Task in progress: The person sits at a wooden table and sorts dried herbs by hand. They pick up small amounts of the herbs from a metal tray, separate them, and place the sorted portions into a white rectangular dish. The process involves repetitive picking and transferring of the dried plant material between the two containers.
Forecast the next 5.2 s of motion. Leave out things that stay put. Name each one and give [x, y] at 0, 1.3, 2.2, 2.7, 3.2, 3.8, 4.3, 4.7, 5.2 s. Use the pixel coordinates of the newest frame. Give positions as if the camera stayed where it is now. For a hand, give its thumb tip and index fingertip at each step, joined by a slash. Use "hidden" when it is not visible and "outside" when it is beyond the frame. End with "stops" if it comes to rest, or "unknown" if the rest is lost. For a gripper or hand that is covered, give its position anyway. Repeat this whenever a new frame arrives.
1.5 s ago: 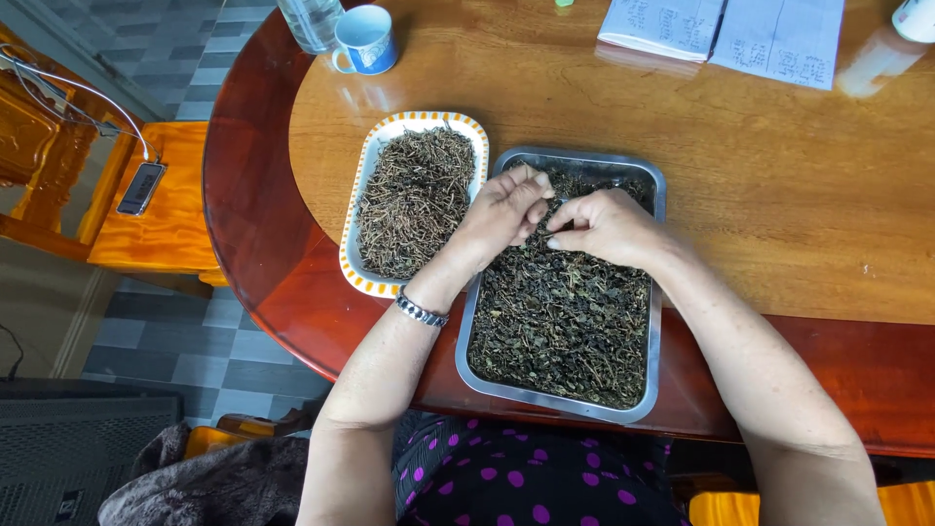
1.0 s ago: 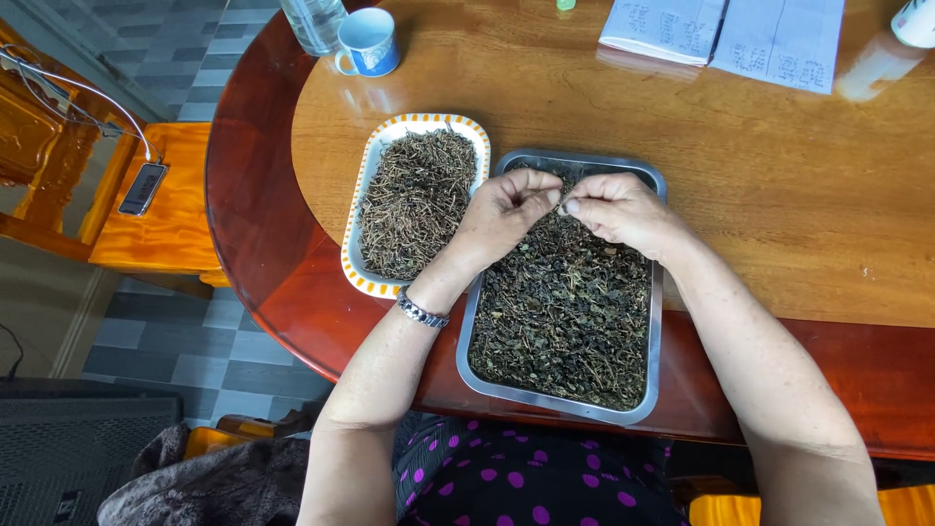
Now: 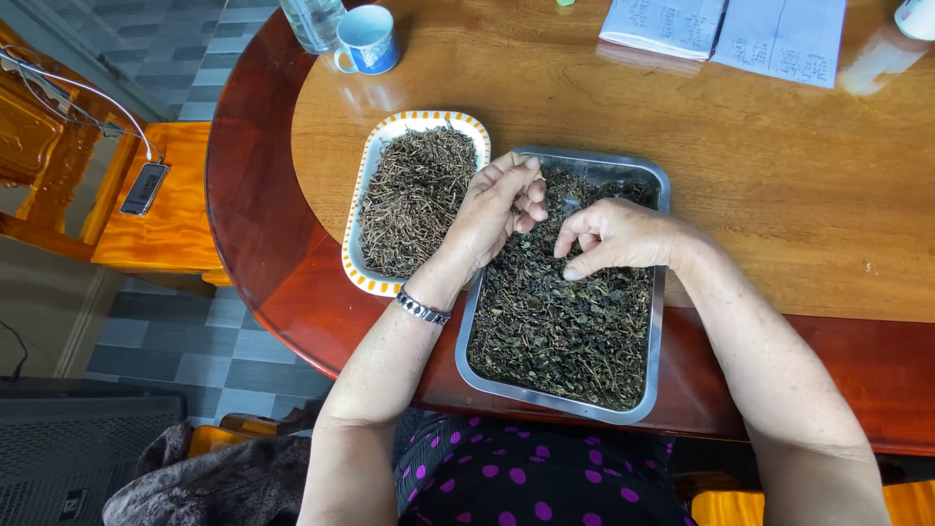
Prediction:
small bunch of dried herb stems: [538, 178] [542, 181] hidden hidden hidden hidden hidden hidden [554, 191]
left hand: [534, 161]/[542, 171] [542, 174]/[551, 166] [553, 231]/[550, 215] [545, 218]/[554, 201] [547, 228]/[552, 220] [547, 226]/[552, 219] [580, 258]/[577, 234] [567, 236]/[571, 239] [551, 178]/[556, 184]
right hand: [564, 279]/[561, 258] [582, 219]/[579, 211] [586, 205]/[584, 202] [567, 229]/[567, 224] [576, 208]/[579, 215] [582, 196]/[583, 205] [586, 191]/[585, 185] [582, 196]/[580, 194] [578, 228]/[572, 219]

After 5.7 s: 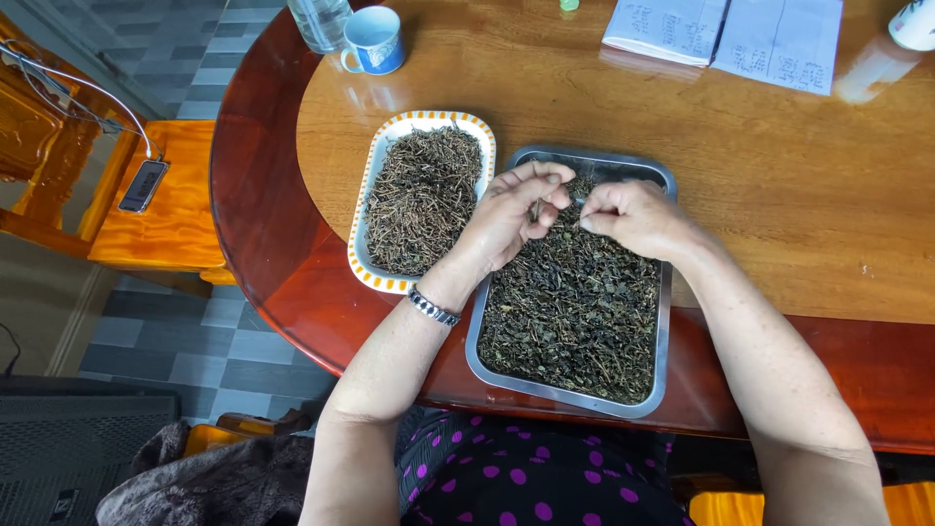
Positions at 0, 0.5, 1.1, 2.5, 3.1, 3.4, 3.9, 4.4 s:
small bunch of dried herb stems: [564, 184] [580, 201] [568, 205] [578, 206] hidden hidden hidden hidden
left hand: [555, 180]/[569, 172] [572, 215]/[581, 205] [559, 208]/[566, 201] [573, 211]/[568, 213] [489, 165]/[486, 163] [435, 148]/[433, 138] [551, 205]/[558, 210] [579, 242]/[584, 221]
right hand: [588, 220]/[579, 219] [591, 192]/[597, 210] [580, 227]/[574, 225] [613, 200]/[596, 189] [470, 145]/[470, 105] [601, 168]/[595, 166] [648, 189]/[646, 174] [653, 176]/[652, 177]

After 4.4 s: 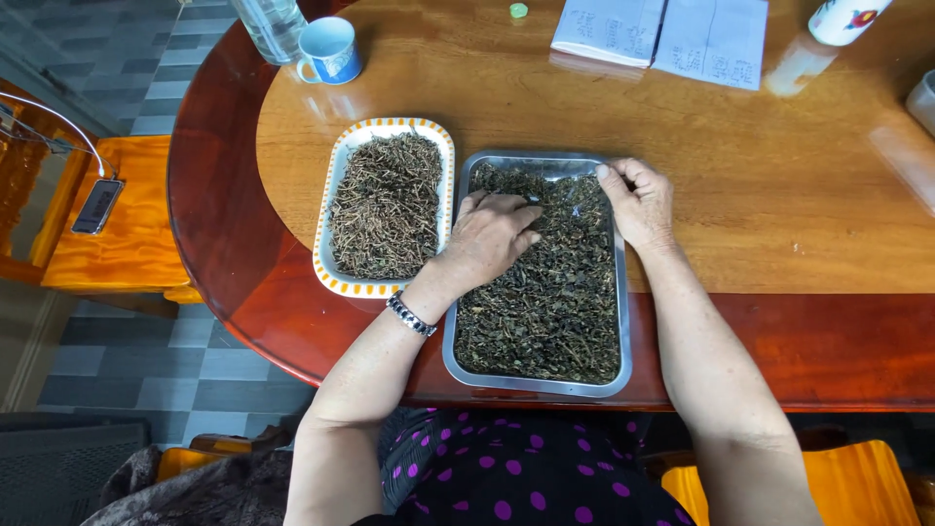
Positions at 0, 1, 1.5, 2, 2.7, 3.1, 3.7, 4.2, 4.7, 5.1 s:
left hand: [537, 236]/[541, 215] [540, 248]/[543, 232] [528, 209]/[532, 202] [507, 232]/[514, 232] [512, 250]/[514, 245] [508, 235]/[508, 238] [505, 214]/[522, 207] [511, 204]/[521, 204] [513, 189]/[524, 184] [514, 191]/[528, 177]
right hand: [602, 169]/[602, 170] [607, 172]/[601, 173] [605, 174]/[603, 168] [540, 233]/[531, 226] [539, 241]/[535, 230] [538, 200]/[535, 196] [564, 204]/[559, 187] [553, 221]/[545, 213] [532, 227]/[529, 223] [550, 188]/[551, 201]

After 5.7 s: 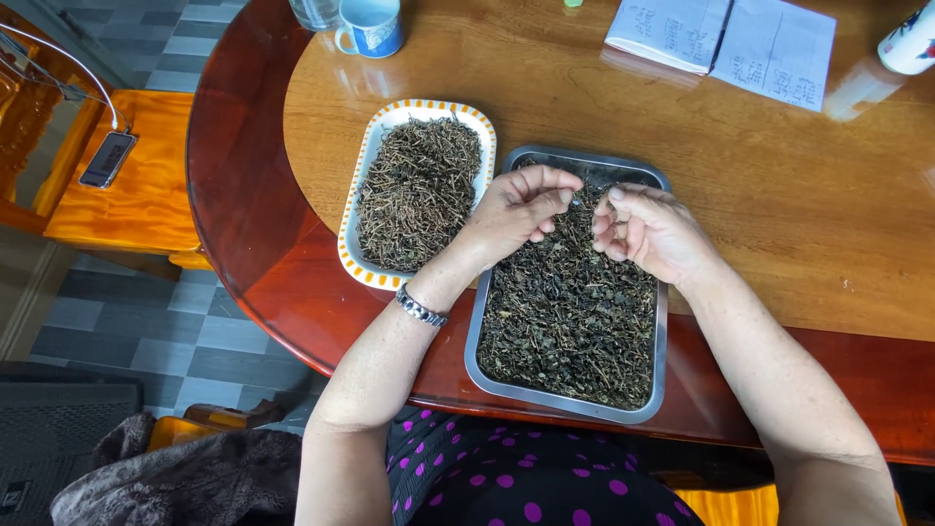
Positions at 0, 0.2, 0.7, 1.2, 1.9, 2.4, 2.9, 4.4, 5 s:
small bunch of dried herb stems: [574, 191] [583, 205] [581, 211] [571, 227] hidden hidden hidden hidden [555, 171]
left hand: [566, 195]/[579, 182] [578, 206]/[585, 194] [578, 215]/[587, 206] [566, 227]/[573, 225] [555, 238]/[554, 234] [562, 235]/[570, 222] [569, 234]/[578, 233] [545, 165]/[559, 183] [550, 158]/[557, 181]
right hand: [608, 192]/[597, 206] [601, 204]/[602, 214] [590, 287]/[585, 281] [593, 284]/[588, 280] [573, 243]/[568, 230] [595, 214]/[592, 214] [612, 200]/[604, 213] [552, 253]/[550, 257] [562, 236]/[558, 244]

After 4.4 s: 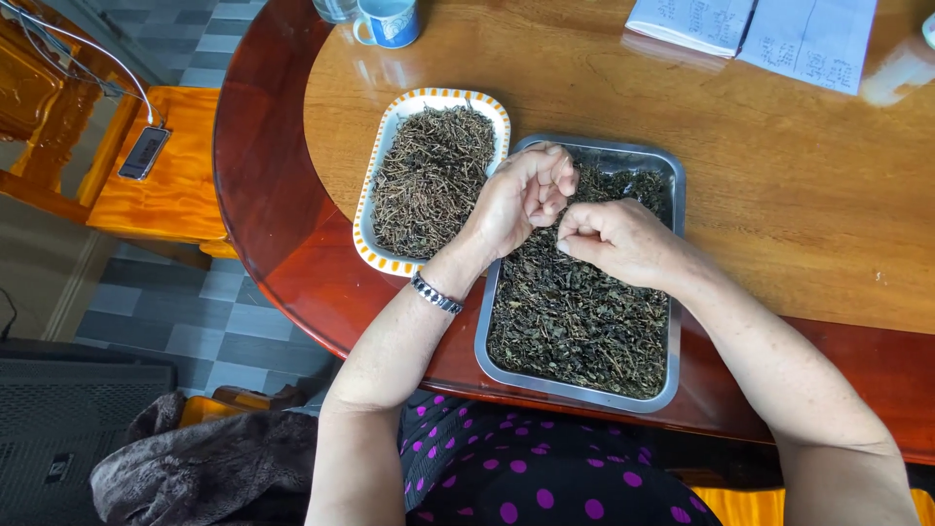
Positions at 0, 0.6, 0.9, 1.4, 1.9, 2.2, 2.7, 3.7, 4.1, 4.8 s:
small bunch of dried herb stems: hidden [567, 157] [593, 181] hidden hidden hidden hidden hidden [573, 189] hidden
left hand: [557, 152]/[571, 170] [562, 144]/[569, 167] [588, 179]/[588, 193] [572, 253]/[573, 254] [569, 232]/[566, 240] [567, 219]/[570, 221] [582, 213]/[581, 208] [588, 220]/[589, 221] [560, 188]/[564, 188] [486, 146]/[478, 123]
right hand: [564, 241]/[562, 245] [574, 224]/[570, 232] [609, 189]/[610, 208] [615, 179]/[620, 199] [621, 239]/[607, 240] [623, 243]/[623, 254] [634, 203]/[631, 200] [627, 247]/[626, 249] [626, 230]/[626, 240] [628, 246]/[618, 248]

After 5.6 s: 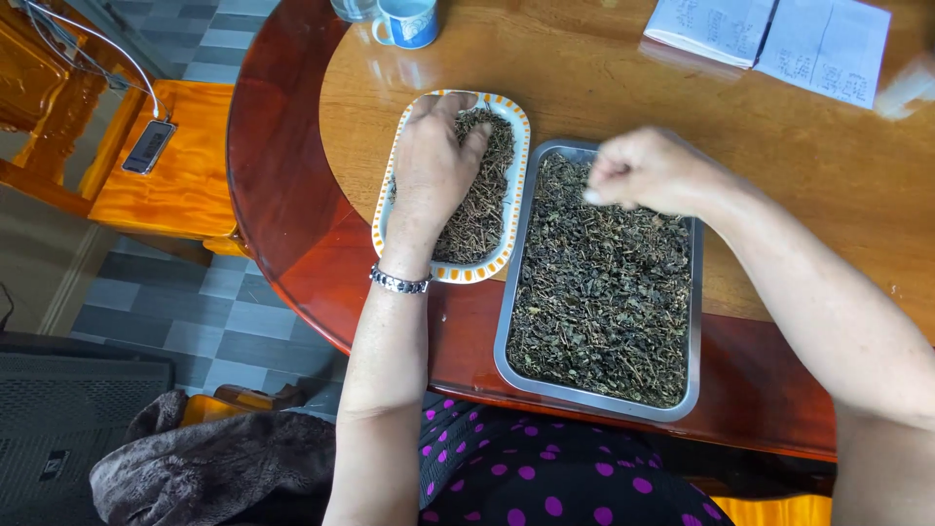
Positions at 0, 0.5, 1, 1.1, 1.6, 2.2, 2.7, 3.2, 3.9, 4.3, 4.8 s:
small bunch of dried herb stems: hidden hidden hidden hidden hidden hidden hidden [610, 186] [576, 155] [575, 168] [599, 179]
left hand: [480, 127]/[472, 103] [448, 110]/[439, 88] [564, 264]/[559, 223] [570, 271]/[566, 218] [582, 235]/[591, 165] [591, 212]/[607, 210] [610, 230]/[615, 223] [607, 192]/[609, 184] [564, 160]/[583, 152] [568, 162]/[596, 157] [589, 181]/[604, 176]
right hand: [598, 195]/[600, 196] [504, 135]/[493, 111] [622, 166]/[628, 178] [618, 168]/[629, 183] [604, 135]/[601, 180] [685, 149]/[649, 178] [651, 196]/[655, 208] [642, 257]/[667, 248] [621, 225]/[620, 227] [602, 248]/[596, 249] [652, 231]/[658, 244]

